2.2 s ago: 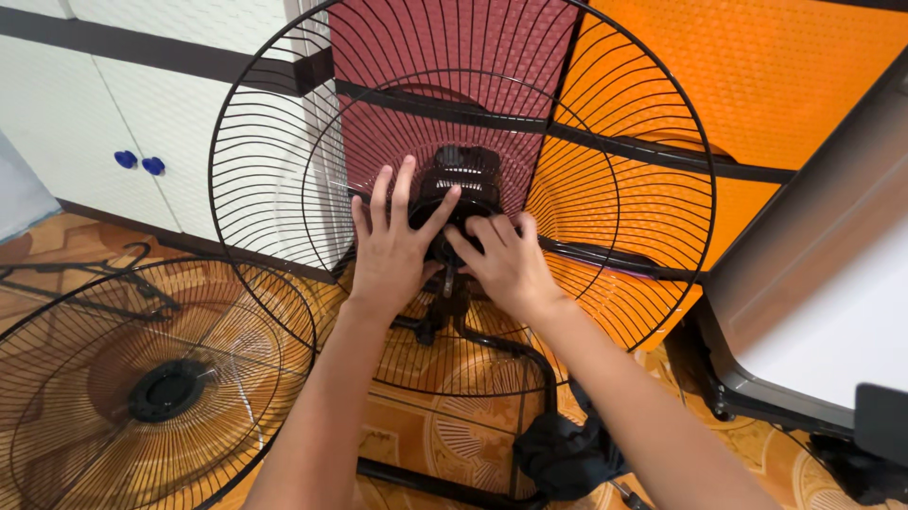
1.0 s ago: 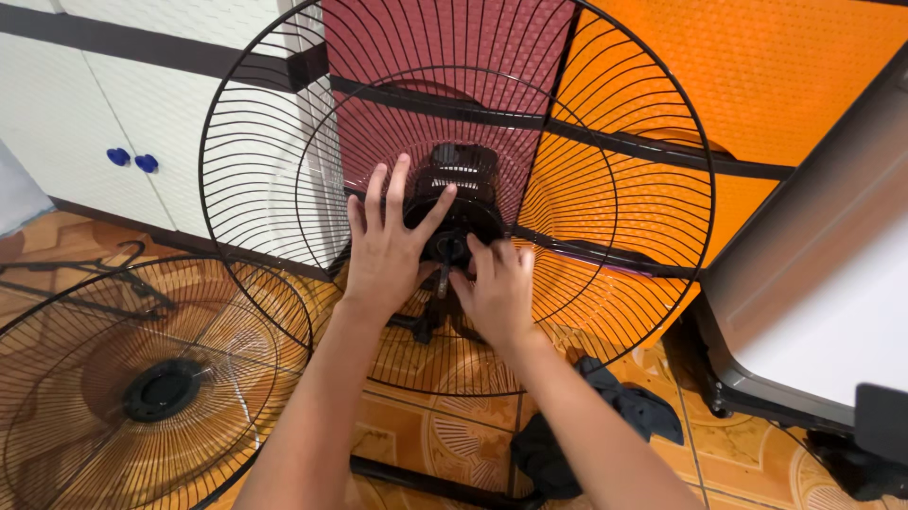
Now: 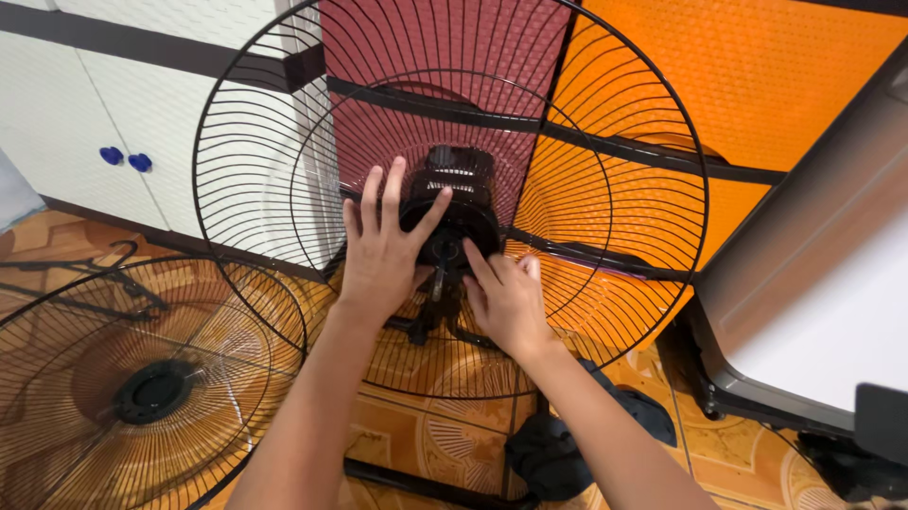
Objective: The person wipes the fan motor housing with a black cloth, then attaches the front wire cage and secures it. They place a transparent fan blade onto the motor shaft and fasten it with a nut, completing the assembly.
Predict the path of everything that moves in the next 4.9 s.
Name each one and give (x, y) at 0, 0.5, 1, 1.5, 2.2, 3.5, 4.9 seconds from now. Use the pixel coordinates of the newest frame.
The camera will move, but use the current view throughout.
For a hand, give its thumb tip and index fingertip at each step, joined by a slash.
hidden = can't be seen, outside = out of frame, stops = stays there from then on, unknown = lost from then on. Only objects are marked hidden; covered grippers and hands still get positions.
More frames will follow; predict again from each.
right hand: (469, 278)/(466, 241) (460, 301)/(464, 298) (462, 281)/(464, 236) (462, 283)/(466, 238) (466, 277)/(460, 234) (450, 274)/(456, 238) (474, 275)/(463, 231)

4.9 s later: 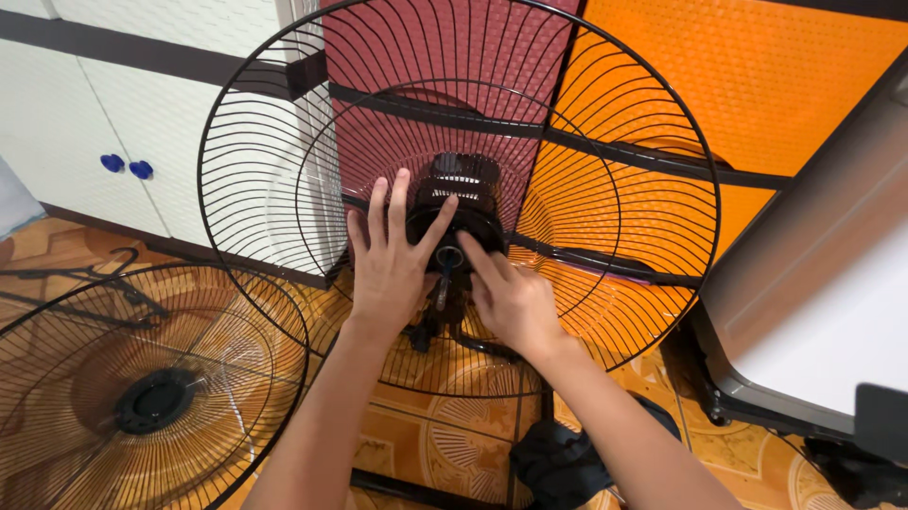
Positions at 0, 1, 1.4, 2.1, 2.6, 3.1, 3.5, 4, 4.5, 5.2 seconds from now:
transparent fan blade: hidden hidden hidden hidden hidden hidden hidden (447, 441) (484, 324) (451, 300)
left hand: (435, 275)/(455, 196) (434, 272)/(454, 194) (435, 271)/(452, 193) (428, 270)/(452, 193) (428, 266)/(454, 196) (438, 271)/(453, 198) (431, 273)/(452, 203) (408, 261)/(440, 193) (374, 116)/(371, 46) (441, 319)/(442, 254)
right hand: (480, 281)/(468, 237) (464, 274)/(469, 239) (453, 273)/(473, 251) (451, 272)/(475, 253) (454, 276)/(477, 252) outside outside (459, 440)/(460, 401) (499, 336)/(500, 275) (467, 318)/(478, 262)

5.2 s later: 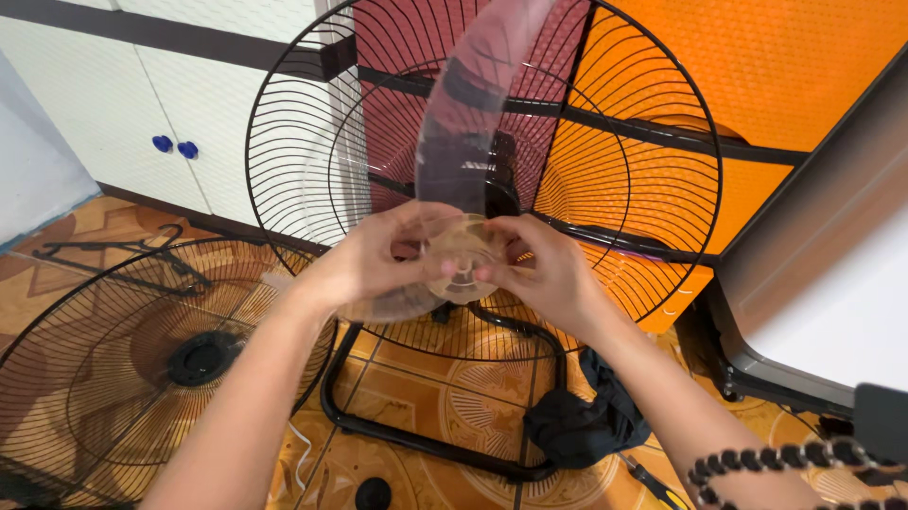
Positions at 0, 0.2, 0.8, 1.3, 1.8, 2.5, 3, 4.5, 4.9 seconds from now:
transparent fan blade: (463, 261) (452, 267) (454, 278) (431, 287) (419, 292) (438, 287) (445, 279) (456, 255) (456, 255)
left hand: (453, 274)/(455, 220) (452, 256)/(452, 229) (463, 246)/(467, 250) (419, 306)/(436, 263) (411, 304)/(427, 267) (437, 304)/(440, 258) (452, 279)/(449, 243) (449, 260)/(454, 224) (458, 255)/(458, 222)
right hand: (477, 277)/(488, 227) (469, 270)/(479, 236) (485, 255)/(471, 248) (515, 255)/(499, 248) (470, 231)/(471, 254) (462, 233)/(459, 250) (482, 256)/(470, 253) (470, 263)/(464, 223) (476, 271)/(473, 227)

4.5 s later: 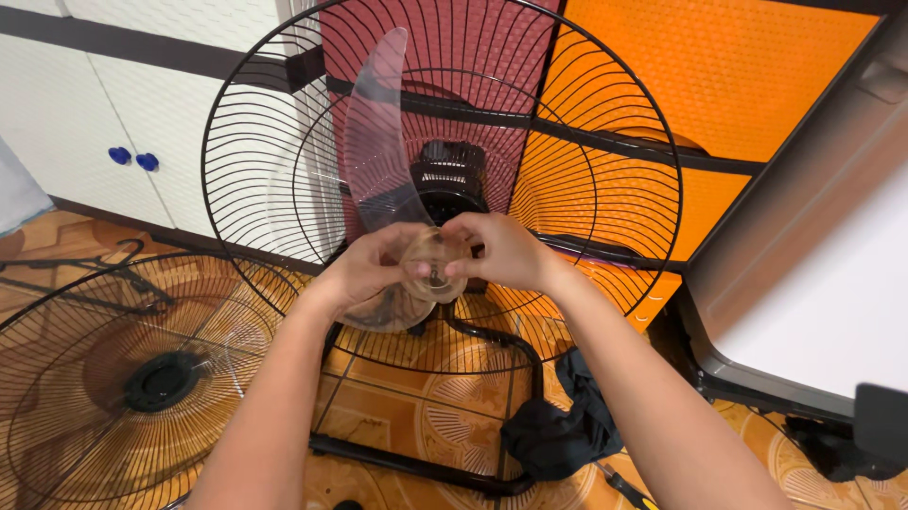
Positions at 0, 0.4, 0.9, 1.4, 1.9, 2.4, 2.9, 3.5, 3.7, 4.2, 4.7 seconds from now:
black blade cap nut: (348, 506) (348, 506) (348, 506) (348, 506) (348, 506) (395, 417) (457, 304) (436, 280) stops
left hand: (428, 271)/(433, 235) (437, 267)/(438, 233) (449, 265)/(457, 223) (455, 267)/(462, 230) (454, 264)/(464, 229) (457, 266)/(461, 228) (453, 248)/(462, 225) stops
right hand: (450, 273)/(444, 233) (456, 281)/(452, 238) (458, 282)/(469, 233) (439, 359)/(427, 347) outside outside (471, 327)/(464, 298) (456, 315)/(421, 288) stops

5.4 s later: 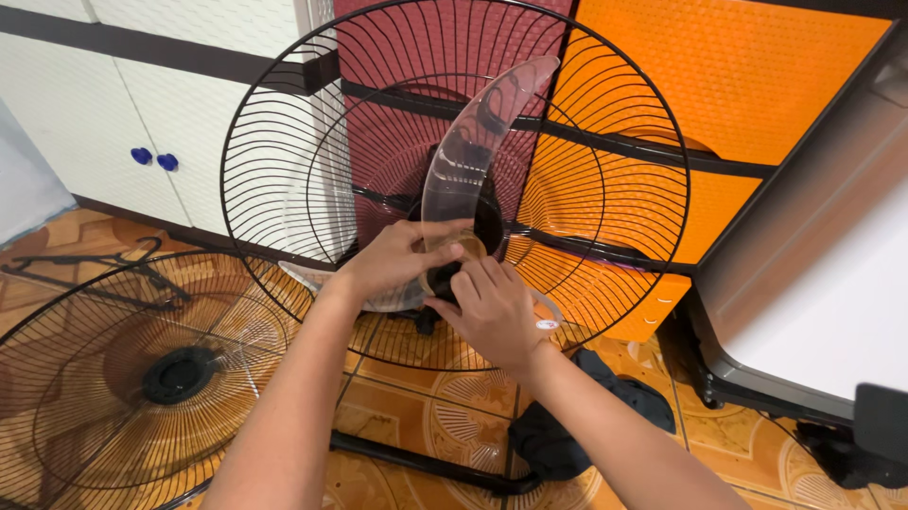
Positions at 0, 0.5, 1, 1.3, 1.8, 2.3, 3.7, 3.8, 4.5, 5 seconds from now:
right hand: (429, 304)/(462, 289) (446, 277)/(469, 300) (463, 284)/(450, 301) (469, 300)/(468, 289) (433, 326)/(416, 294) (437, 335)/(421, 314) (451, 332)/(450, 325) (458, 335)/(458, 328) (446, 334)/(443, 321) (450, 333)/(446, 327)

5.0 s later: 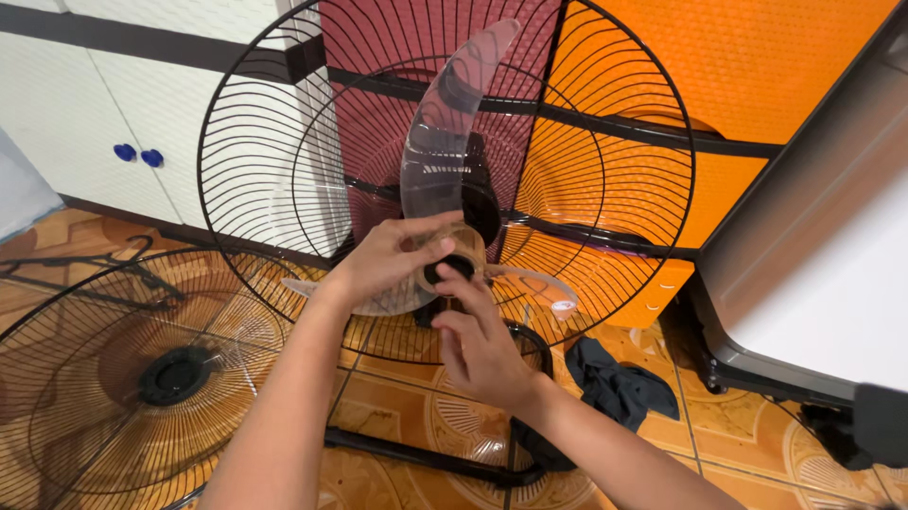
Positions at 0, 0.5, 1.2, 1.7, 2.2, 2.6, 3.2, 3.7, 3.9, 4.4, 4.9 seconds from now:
left hand: (450, 248)/(458, 219) (453, 250)/(459, 218) (454, 248)/(462, 217) (455, 246)/(461, 215) (457, 246)/(464, 218) (457, 246)/(463, 216) (456, 248)/(462, 218) (456, 249)/(462, 219) (454, 248)/(460, 218) (419, 229)/(421, 200) (276, 406)/(266, 392)
right hand: (443, 328)/(439, 323) (457, 321)/(455, 314) (445, 315)/(444, 302) (456, 265)/(432, 297) (429, 285)/(476, 294) (434, 293)/(467, 289) (457, 292)/(449, 265) (442, 303)/(455, 271) (451, 292)/(454, 272) (446, 241)/(438, 220) (406, 240)/(396, 216)

